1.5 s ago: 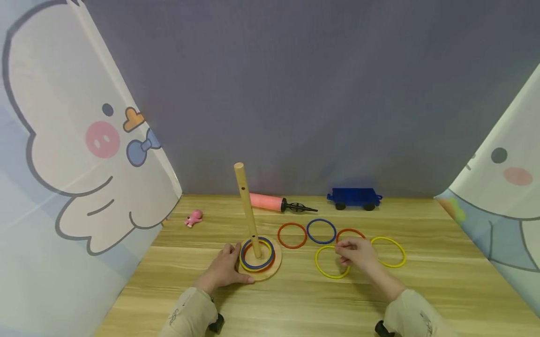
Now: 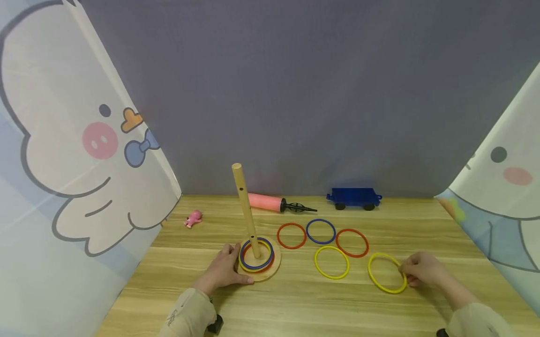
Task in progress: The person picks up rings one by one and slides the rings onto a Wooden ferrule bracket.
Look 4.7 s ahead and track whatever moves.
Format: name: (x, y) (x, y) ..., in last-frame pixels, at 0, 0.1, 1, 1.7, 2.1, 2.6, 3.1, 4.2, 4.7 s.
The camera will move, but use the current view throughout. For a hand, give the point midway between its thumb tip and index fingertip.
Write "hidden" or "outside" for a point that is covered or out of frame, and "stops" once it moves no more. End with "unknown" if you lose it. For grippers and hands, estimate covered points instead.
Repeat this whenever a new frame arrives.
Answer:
yellow plastic ring: (387, 273) (384, 276) (317, 274) (275, 252) (260, 223) (246, 187) (248, 185) (263, 248) (263, 248)
right hand: (409, 278) (405, 280) (331, 269) (292, 246) (278, 218) (266, 182) (266, 181) (284, 251) (337, 262)

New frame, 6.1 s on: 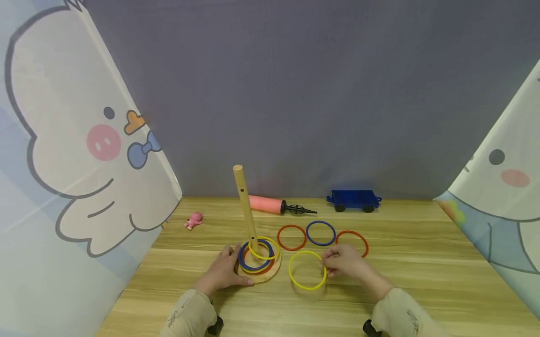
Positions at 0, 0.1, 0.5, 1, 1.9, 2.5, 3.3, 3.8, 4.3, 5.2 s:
yellow plastic ring: (308, 270) (302, 269) (283, 261) (262, 234) (245, 193) (255, 255) stops
red plastic ring: (292, 238) (292, 238) (292, 238) (292, 238) (292, 238) (292, 238) (291, 238) (293, 246) (301, 252) (281, 259)
right hand: (322, 268) (317, 266) (297, 256) (279, 227) (264, 191) (267, 250) (302, 233) (309, 244) (316, 251) (294, 253)

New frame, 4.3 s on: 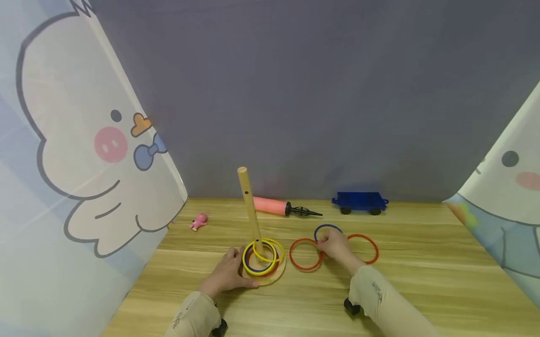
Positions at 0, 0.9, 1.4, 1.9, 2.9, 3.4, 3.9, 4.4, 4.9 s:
red plastic ring: (306, 255) (286, 261) (270, 236) (257, 198) (259, 237) (258, 255) stops
red plastic ring: (361, 249) (361, 249) (361, 249) (361, 249) (361, 249) (361, 249) (361, 249) (361, 248) (364, 269)
right hand: (321, 254) (299, 255) (286, 229) (277, 190) (271, 234) (280, 248) (331, 247) (379, 255) (386, 274)

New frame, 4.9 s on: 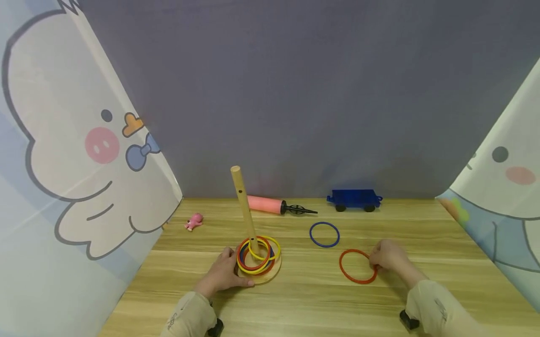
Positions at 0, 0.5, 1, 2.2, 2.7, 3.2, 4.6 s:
red plastic ring: (359, 266) (336, 282) (306, 289) (247, 231) (242, 183) (255, 220) (258, 250)
right hand: (381, 270) (352, 284) (321, 289) (265, 228) (263, 185) (269, 222) (336, 238)

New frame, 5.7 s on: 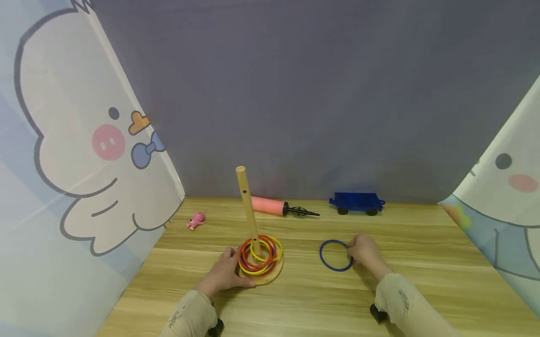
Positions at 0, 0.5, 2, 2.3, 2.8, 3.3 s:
blue plastic ring: (337, 256) (331, 272) (259, 238) (250, 218) (246, 181) (255, 223)
right hand: (355, 258) (346, 275) (277, 237) (270, 215) (266, 182) (269, 222)

